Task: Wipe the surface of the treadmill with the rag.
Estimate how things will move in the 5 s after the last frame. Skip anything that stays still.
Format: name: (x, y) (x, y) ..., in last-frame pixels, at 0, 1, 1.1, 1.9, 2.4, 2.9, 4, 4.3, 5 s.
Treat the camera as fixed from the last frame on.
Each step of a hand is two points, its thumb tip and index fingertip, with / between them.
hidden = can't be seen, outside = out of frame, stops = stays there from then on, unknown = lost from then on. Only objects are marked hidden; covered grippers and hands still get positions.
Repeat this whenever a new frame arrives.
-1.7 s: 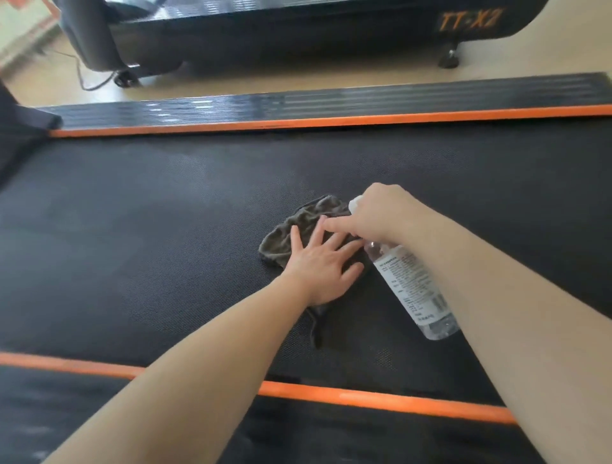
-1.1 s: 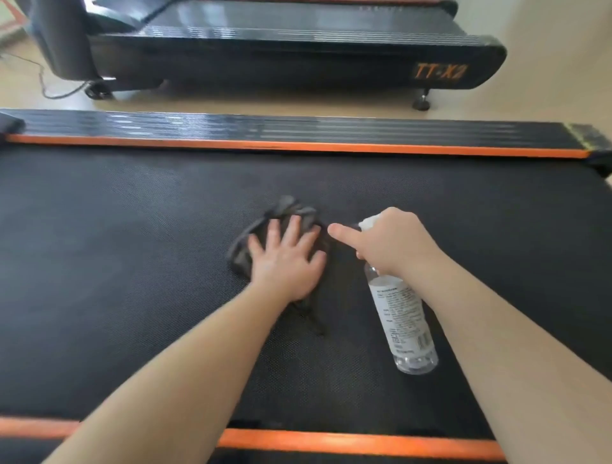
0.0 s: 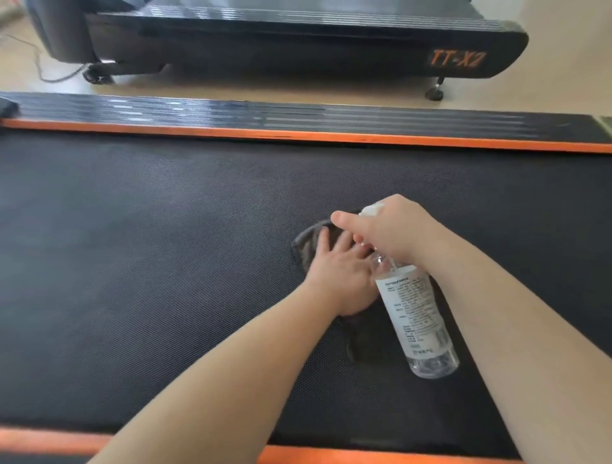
dark gray rag: (318, 249) (171, 210) (169, 213) (148, 212) (44, 199) (8, 207) outside outside (105, 218)
clear spray bottle with white label: (409, 301) (262, 280) (242, 275) (148, 244) (128, 254) (62, 244) outside (33, 236) (191, 261)
left hand: (389, 268)/(389, 239) (205, 208)/(209, 189) (212, 215)/(216, 194) (196, 235)/(205, 222) (86, 193)/(85, 175) (45, 201)/(50, 182) (18, 204)/(17, 181) (13, 195)/(17, 178) (158, 234)/(165, 205)
right hand: (333, 211)/(359, 241) (199, 201)/(245, 227) (185, 195)/(227, 219) (88, 168)/(134, 200) (55, 180)/(119, 205) outside/(50, 200) outside outside/(9, 202) (119, 194)/(162, 217)

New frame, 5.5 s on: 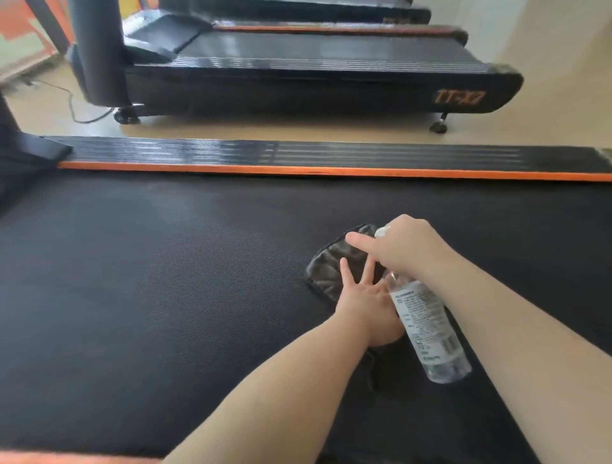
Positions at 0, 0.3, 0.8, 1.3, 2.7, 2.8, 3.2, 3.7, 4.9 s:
dark gray rag: (346, 268) (337, 268) (331, 262) (242, 243) (19, 254) (22, 254) (79, 257) outside outside
clear spray bottle with white label: (423, 316) (434, 327) (423, 320) (398, 324) (189, 292) (171, 288) (115, 288) (78, 294) (35, 369)
left hand: (414, 314)/(414, 274) (394, 284)/(384, 254) (381, 293)/(388, 269) (282, 242)/(269, 222) (70, 239)/(50, 228) (83, 239)/(68, 225) (122, 266)/(128, 236) (50, 268)/(38, 248) (57, 351)/(56, 307)
right hand: (349, 231)/(378, 257) (361, 241)/(392, 269) (354, 236)/(386, 263) (329, 241)/(361, 268) (115, 231)/(168, 247) (95, 228)/(150, 245) (38, 238)/(87, 254) outside/(40, 259) outside

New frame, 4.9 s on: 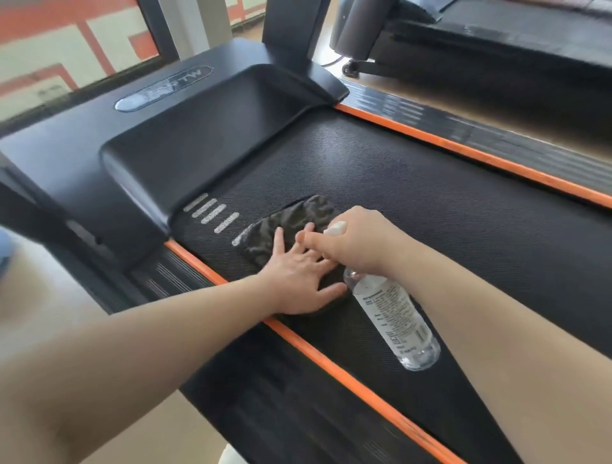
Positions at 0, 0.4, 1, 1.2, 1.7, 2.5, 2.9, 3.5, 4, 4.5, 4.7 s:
dark gray rag: (289, 232) (225, 220) (327, 260) (309, 266) (409, 319) (592, 389) outside (532, 355) (456, 304) (300, 227) (236, 209)
clear spray bottle with white label: (387, 308) (391, 326) (504, 413) (573, 463) outside outside outside outside outside (455, 351) (387, 310)
left hand: (345, 283)/(344, 240) (268, 223)/(247, 200) (369, 295)/(361, 252) (366, 279)/(344, 244) (473, 361)/(459, 305) outside outside (602, 406)/(579, 343) (515, 348)/(497, 294) (345, 240)/(333, 209) (281, 209)/(262, 188)
right hand: (299, 235)/(338, 257) (293, 243)/(326, 271) (376, 292)/(404, 338) (425, 324)/(462, 368) (515, 365)/(557, 428) outside outside outside (555, 368)/(601, 411) (370, 281)/(397, 292) (326, 244)/(352, 249)

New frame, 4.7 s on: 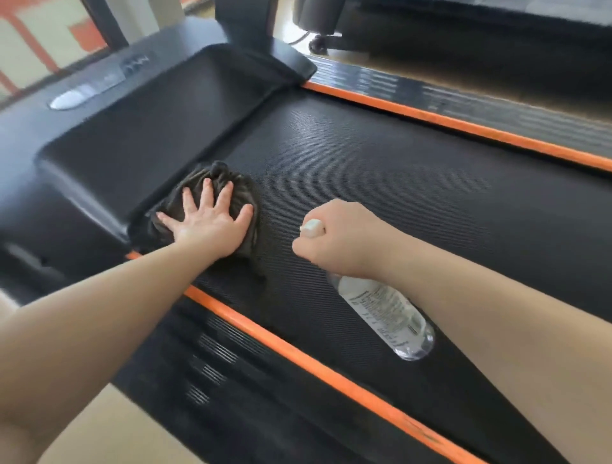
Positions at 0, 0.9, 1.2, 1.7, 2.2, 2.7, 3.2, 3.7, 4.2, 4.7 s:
dark gray rag: (203, 209) (187, 220) (248, 240) (197, 226) (319, 285) (190, 227) (274, 268) (284, 278) (433, 330) outside
clear spray bottle with white label: (375, 304) (357, 324) (356, 309) (383, 334) (509, 398) (383, 328) (436, 351) outside outside outside
left hand: (253, 203)/(230, 182) (228, 220)/(194, 202) (312, 271)/(296, 228) (246, 223)/(206, 207) (372, 314)/(349, 260) (215, 223)/(162, 216) (343, 295)/(311, 242) (340, 286)/(314, 246) (481, 371)/(468, 310) outside
right hand: (301, 238)/(330, 242) (286, 305)/(290, 300) (273, 274)/(289, 280) (280, 299)/(310, 295) (397, 348)/(410, 338) (283, 291)/(307, 286) (320, 308)/(343, 304) (475, 378)/(497, 391) outside outside

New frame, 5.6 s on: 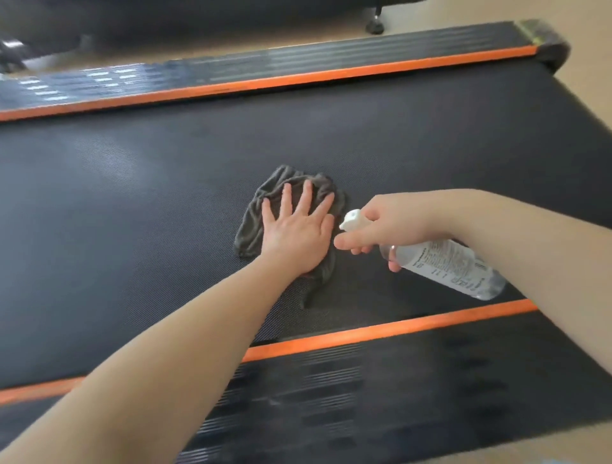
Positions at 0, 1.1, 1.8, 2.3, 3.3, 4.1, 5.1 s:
dark gray rag: (289, 220) (418, 230) (432, 194) (475, 198) (465, 154) (340, 200) (91, 217)
clear spray bottle with white label: (438, 261) (540, 245) (541, 213) (565, 228) (578, 221) (478, 237) (183, 233)
left hand: (331, 217)/(331, 192) (452, 241)/(468, 223) (462, 197)/(479, 182) (520, 213)/(528, 210) (522, 162)/(512, 135) (386, 194)/(369, 165) (125, 191)/(105, 174)
right hand: (330, 237)/(355, 251) (447, 167)/(464, 204) (509, 122)/(493, 167) (539, 137)/(529, 182) (604, 132)/(560, 165) (455, 134)/(444, 182) (103, 160)/(139, 190)

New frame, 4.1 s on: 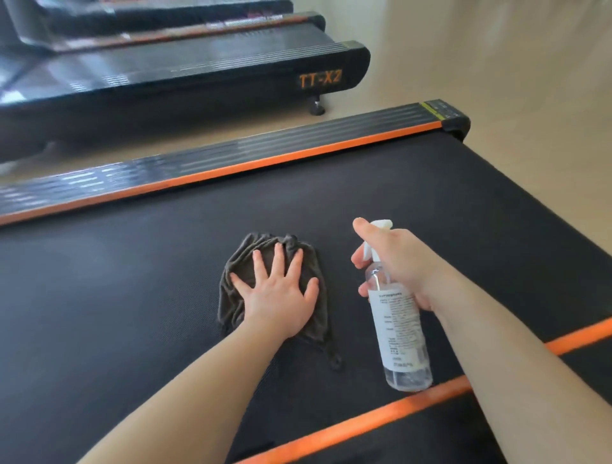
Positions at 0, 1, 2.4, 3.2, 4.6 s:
dark gray rag: (274, 285) (3, 341) outside outside outside
clear spray bottle with white label: (396, 318) (82, 362) outside outside outside
left hand: (317, 274)/(299, 245) (43, 308)/(26, 290) outside outside outside
right hand: (355, 222)/(358, 264) outside/(42, 316) outside outside outside

